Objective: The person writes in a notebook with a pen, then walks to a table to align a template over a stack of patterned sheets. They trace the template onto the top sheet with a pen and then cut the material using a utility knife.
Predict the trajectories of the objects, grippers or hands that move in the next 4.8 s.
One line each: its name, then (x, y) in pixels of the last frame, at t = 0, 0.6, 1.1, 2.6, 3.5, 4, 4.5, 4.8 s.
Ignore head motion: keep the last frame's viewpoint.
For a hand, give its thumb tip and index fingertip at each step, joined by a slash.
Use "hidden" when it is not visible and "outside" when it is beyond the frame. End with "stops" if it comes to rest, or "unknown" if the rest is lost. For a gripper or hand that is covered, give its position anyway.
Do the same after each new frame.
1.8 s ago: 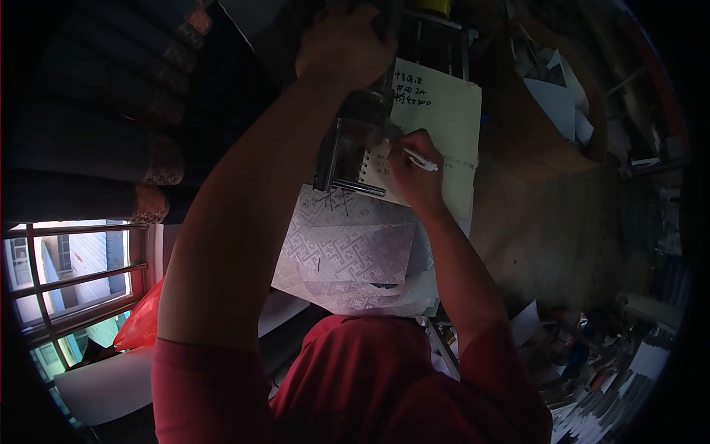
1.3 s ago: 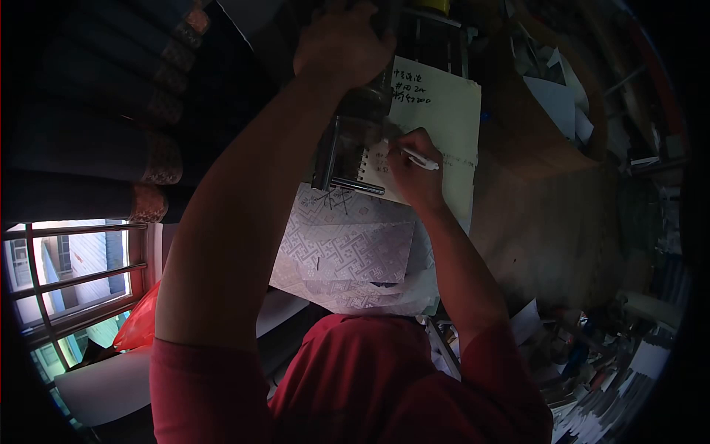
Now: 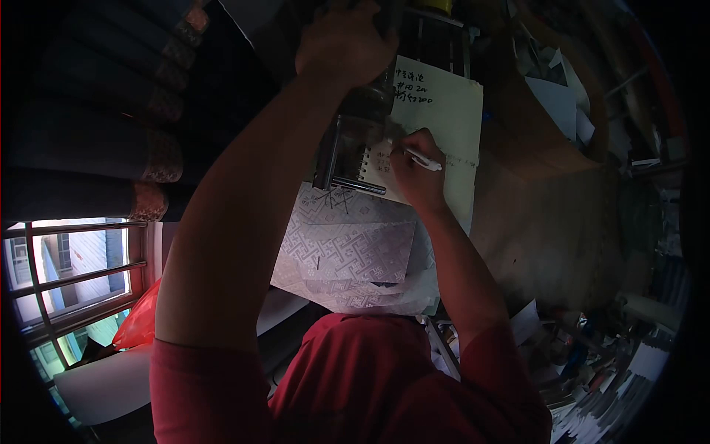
white pen: (423, 160) (436, 155) (434, 236) (409, 183) (409, 182) (409, 182) (428, 198) (435, 198)
right hand: (394, 147)/(406, 148) (416, 140)/(422, 129) (420, 234)/(426, 217) (404, 195)/(408, 159) (406, 193)/(404, 176) (406, 192)/(403, 176) (420, 197)/(417, 176) (424, 187)/(423, 168)

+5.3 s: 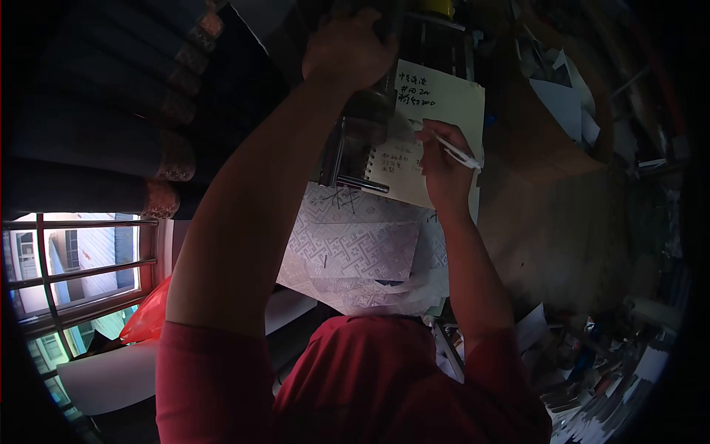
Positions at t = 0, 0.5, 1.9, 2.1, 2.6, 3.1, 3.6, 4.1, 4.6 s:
white pen: (451, 148) (448, 155) (474, 287) (473, 335) (425, 420) (413, 436) outside outside outside
left hand: (393, 37)/(370, 12) (394, 37)/(372, 12) (360, 27)/(353, 11) (387, 31)/(386, 16) (407, 91)/(417, 82) (361, 365)/(369, 359) (393, 394)/(394, 381) (371, 351)/(371, 338) (399, 341)/(399, 331)
right hand: (425, 138)/(423, 130) (418, 146)/(423, 141) (471, 272)/(483, 262) (465, 332)/(481, 322) (413, 417)/(428, 412) (397, 435)/(409, 431) outside (424, 443)/(437, 443) (421, 443)/outside

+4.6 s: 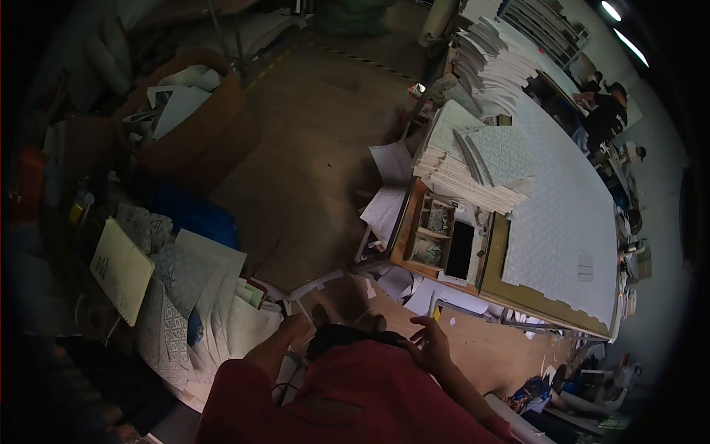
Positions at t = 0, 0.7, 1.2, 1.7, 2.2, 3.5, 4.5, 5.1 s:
white pen: (428, 322) (469, 378) (482, 395) (522, 389) (566, 337) hidden hidden hidden
left hand: (312, 327)/(305, 322) (376, 348)/(370, 343) (500, 363)/(500, 354) (576, 331)/(579, 329) (587, 308)/(593, 301) (584, 310)/(590, 302) (586, 309)/(590, 302) (587, 320)/(591, 312)
right hand: (403, 342)/(414, 323) (471, 392)/(467, 394) (485, 394)/(483, 395) (522, 384)/(519, 386) (568, 331)/(564, 328) (557, 318)/(559, 313) (590, 341)/(596, 338) (600, 320)/(600, 317)

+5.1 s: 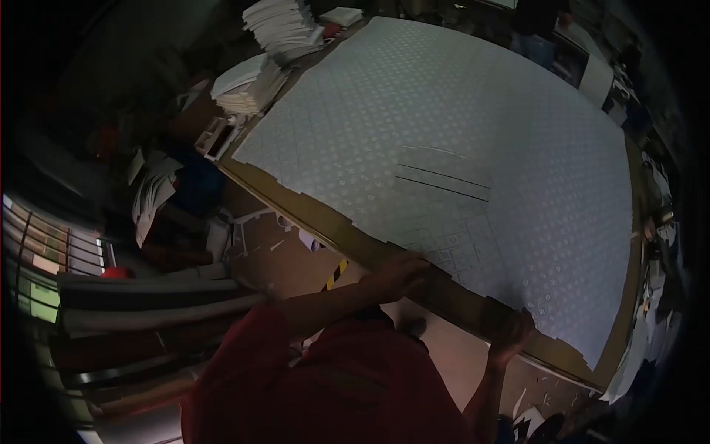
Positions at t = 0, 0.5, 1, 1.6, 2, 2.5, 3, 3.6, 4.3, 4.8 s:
clear template with black lines: (444, 178) (444, 178) (444, 178) (444, 178) (444, 178) (444, 178) (444, 178) (444, 178) (444, 178) (424, 175)
metal utility knife: hidden hidden hidden hidden (263, 104) (266, 106) (317, 194) (441, 260) (450, 226) (464, 175)
left hand: (414, 277)/(422, 260) (339, 264)/(343, 254) (287, 225)/(292, 218) (258, 144)/(259, 135) (263, 117)/(263, 111) (262, 120)/(263, 119) (290, 198)/(295, 196) (348, 201)/(359, 183) (320, 194)/(326, 178) (283, 215)/(288, 203)
right hand: (514, 318)/(517, 311) (446, 278)/(444, 273) (355, 233)/(357, 225) (334, 203)/(336, 199) (341, 201)/(342, 196) (340, 200)/(341, 195) (306, 190)/(302, 197) (435, 261)/(442, 259) (447, 225)/(448, 216) (442, 177)/(457, 170)

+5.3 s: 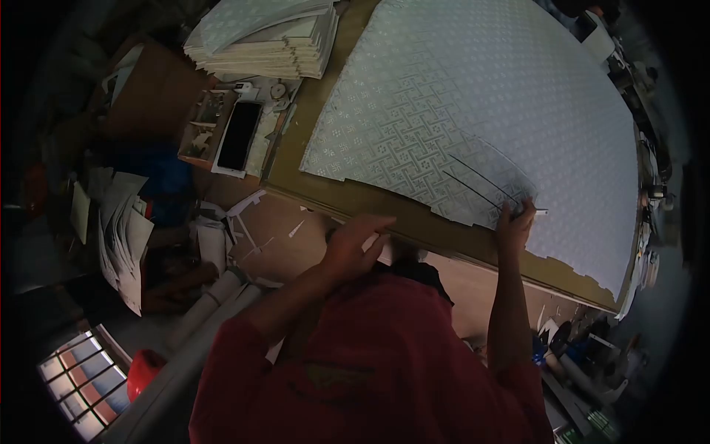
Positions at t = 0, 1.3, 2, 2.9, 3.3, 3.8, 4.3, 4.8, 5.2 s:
clear template with black lines: (485, 180) (400, 153) stops
metal utility knife: (530, 211) (472, 199) (473, 197) (473, 196) (471, 197) stops
left hand: (386, 241)/(391, 218) (352, 171)/(353, 135) (348, 177)/(351, 140) unknown
right hand: (505, 203)/(524, 198) (439, 204)/(460, 191) (439, 206)/(460, 190) (439, 205)/(460, 189) (439, 205)/(459, 190) (438, 204)/(456, 190) (437, 206)/(451, 193) stops

